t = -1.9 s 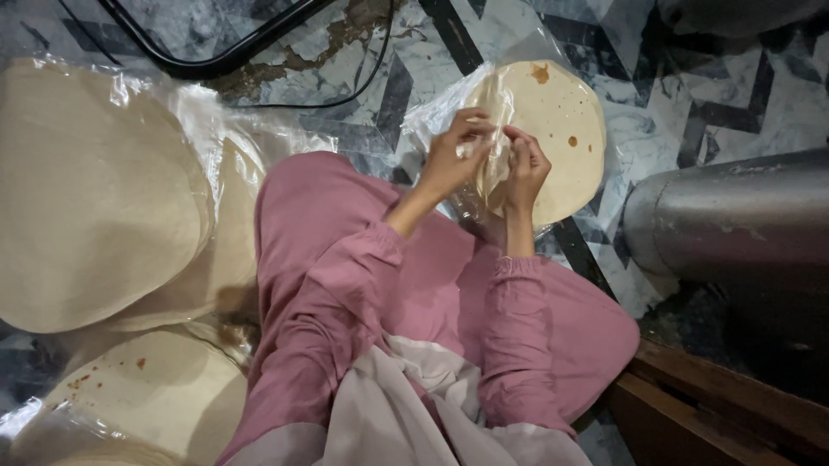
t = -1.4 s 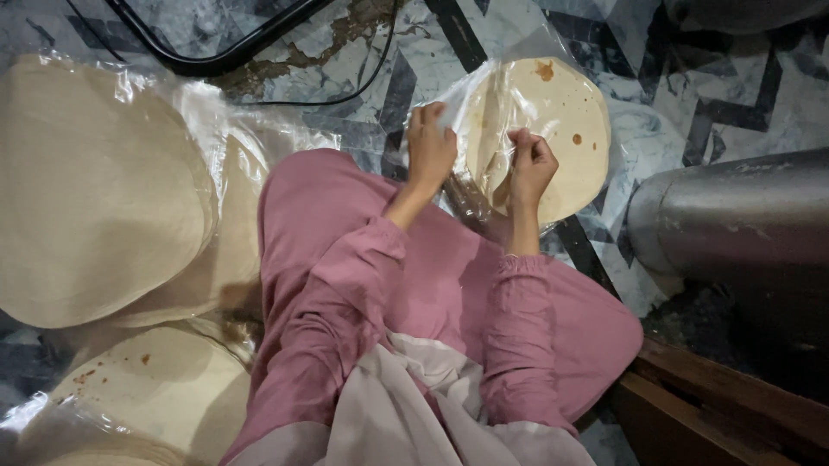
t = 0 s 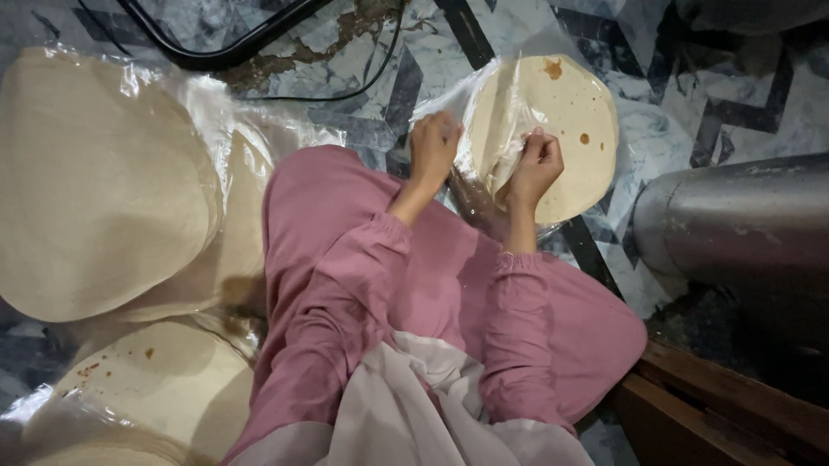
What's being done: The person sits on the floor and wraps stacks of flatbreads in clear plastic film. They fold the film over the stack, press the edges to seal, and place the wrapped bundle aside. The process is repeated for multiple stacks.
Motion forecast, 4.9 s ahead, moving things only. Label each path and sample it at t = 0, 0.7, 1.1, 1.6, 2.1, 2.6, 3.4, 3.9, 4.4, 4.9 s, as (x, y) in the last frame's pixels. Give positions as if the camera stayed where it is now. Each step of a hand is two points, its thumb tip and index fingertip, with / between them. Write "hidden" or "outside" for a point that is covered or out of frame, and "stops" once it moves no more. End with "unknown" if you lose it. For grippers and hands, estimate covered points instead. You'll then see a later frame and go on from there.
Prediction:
left hand: (459, 125)/(450, 115) (467, 113)/(459, 118) (490, 124)/(470, 84) (454, 124)/(440, 100) (469, 115)/(459, 120) (478, 119)/(459, 92) (487, 110)/(496, 117) (462, 103)/(468, 113) (466, 106)/(470, 115) (474, 126)/(464, 118)
right hand: (538, 129)/(526, 139) (525, 141)/(520, 129) (520, 139)/(517, 127) (527, 129)/(520, 139) (524, 144)/(511, 134) (523, 144)/(510, 134) (498, 138)/(505, 137) (480, 148)/(504, 133) (505, 135)/(510, 136) (516, 133)/(519, 129)

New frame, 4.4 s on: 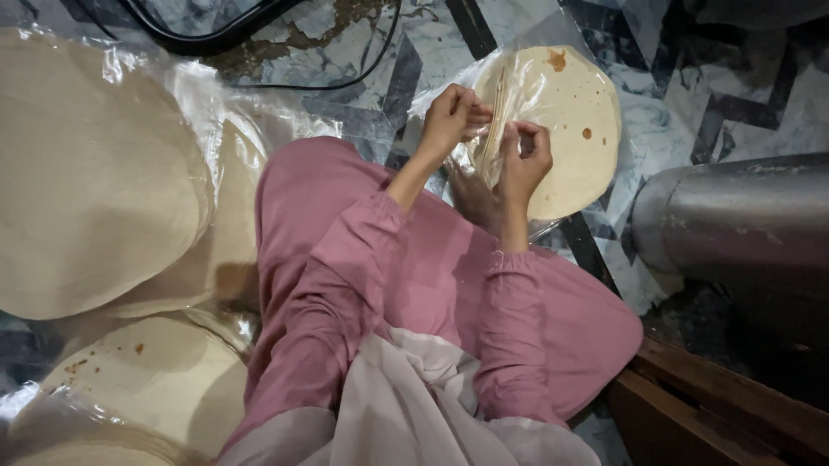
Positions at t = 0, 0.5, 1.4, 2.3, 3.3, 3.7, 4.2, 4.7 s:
left hand: (470, 93)/(474, 102) (479, 114)/(468, 106) (468, 109)/(460, 106) (509, 127)/(519, 126) (500, 108)/(502, 88) (461, 108)/(447, 86) (477, 100)/(466, 98) (476, 104)/(484, 82)
right hand: (510, 124)/(515, 126) (521, 123)/(525, 119) (526, 124)/(531, 118) (512, 129)/(523, 111) (516, 131)/(512, 115) (524, 122)/(524, 117) (528, 136)/(514, 131) (518, 122)/(520, 121)

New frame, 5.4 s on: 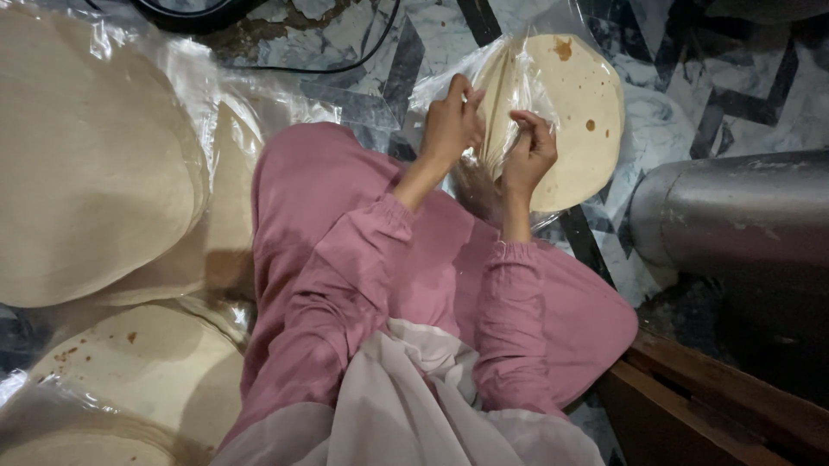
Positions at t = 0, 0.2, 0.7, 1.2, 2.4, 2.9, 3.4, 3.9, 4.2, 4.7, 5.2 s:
left hand: (483, 94)/(474, 98) (495, 93)/(476, 70) (491, 108)/(478, 64) (505, 118)/(504, 69) (466, 98)/(442, 85) (474, 95)/(461, 110) (492, 104)/(492, 106) (490, 98)/(498, 98) (482, 89)/(506, 106) (470, 98)/(461, 100) (461, 101)/(456, 104)
right hand: (526, 122)/(517, 113) (528, 121)/(524, 110) (521, 115)/(544, 101) (488, 122)/(569, 101) (514, 149)/(503, 148) (522, 131)/(512, 110) (504, 125)/(506, 127) (519, 133)/(515, 116) (511, 121)/(515, 125) (527, 119)/(535, 131) (528, 123)/(539, 127)

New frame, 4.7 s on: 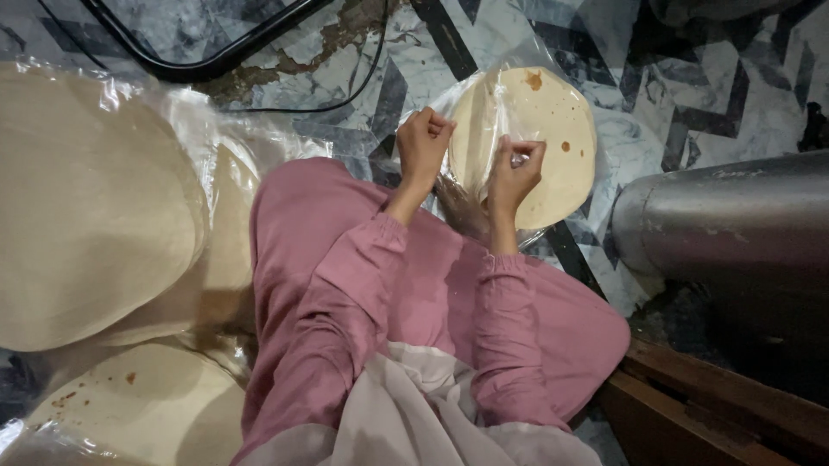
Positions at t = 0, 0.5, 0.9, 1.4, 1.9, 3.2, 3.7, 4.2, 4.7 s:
left hand: (452, 122)/(444, 125) (445, 125)/(441, 128) (459, 112)/(451, 108) (480, 120)/(473, 109) (464, 120)/(464, 107) (435, 125)/(433, 108) (463, 122)/(445, 123) (464, 131)/(451, 124) (482, 156)/(487, 148)
right hand: (507, 138)/(516, 148) (509, 141)/(519, 144) (505, 159)/(490, 145) (478, 144)/(497, 136) (494, 138)/(503, 146) (494, 138)/(507, 141) (499, 141)/(500, 139) (501, 141)/(499, 135) (497, 127)/(502, 135)

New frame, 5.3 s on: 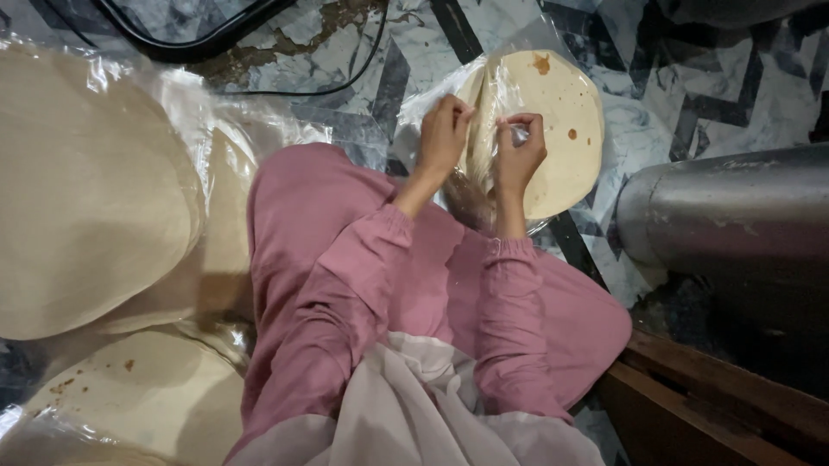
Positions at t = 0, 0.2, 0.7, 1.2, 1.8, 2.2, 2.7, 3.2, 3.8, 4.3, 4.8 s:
left hand: (467, 109)/(462, 110) (487, 119)/(480, 98) (485, 135)/(464, 94) (456, 124)/(452, 110) (466, 113)/(457, 114) (452, 95)/(446, 92) (498, 136)/(490, 110) (448, 117)/(444, 116) (479, 110)/(467, 114) (454, 110)/(452, 106) (465, 112)/(462, 108)

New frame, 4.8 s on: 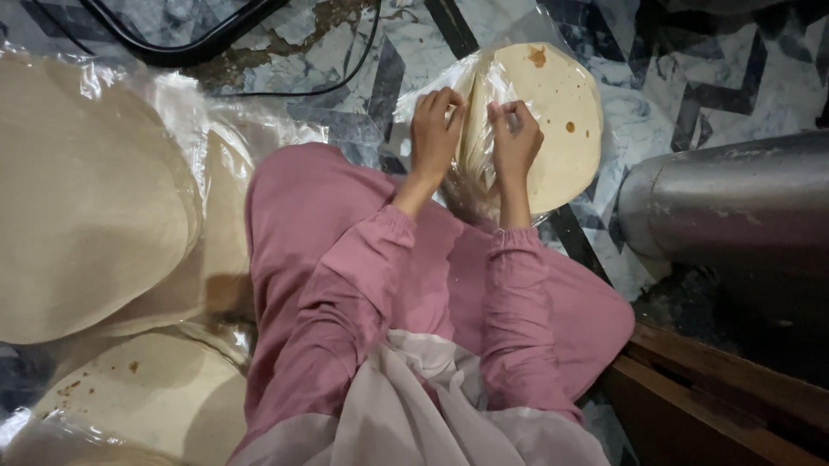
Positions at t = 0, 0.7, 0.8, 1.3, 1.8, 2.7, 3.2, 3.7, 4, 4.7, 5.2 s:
left hand: (459, 107)/(456, 104) (454, 102)/(428, 88) (462, 102)/(433, 86) (469, 117)/(447, 68) (454, 118)/(449, 118) (478, 132)/(479, 114) (449, 118)/(444, 114) (453, 101)/(445, 99) (453, 111)/(450, 79) (451, 106)/(448, 106) (465, 114)/(442, 88)
right hand: (495, 104)/(500, 116) (498, 105)/(504, 118) (498, 105)/(504, 118) (490, 108)/(500, 118) (502, 112)/(502, 123) (478, 110)/(504, 118) (493, 110)/(501, 119) stops

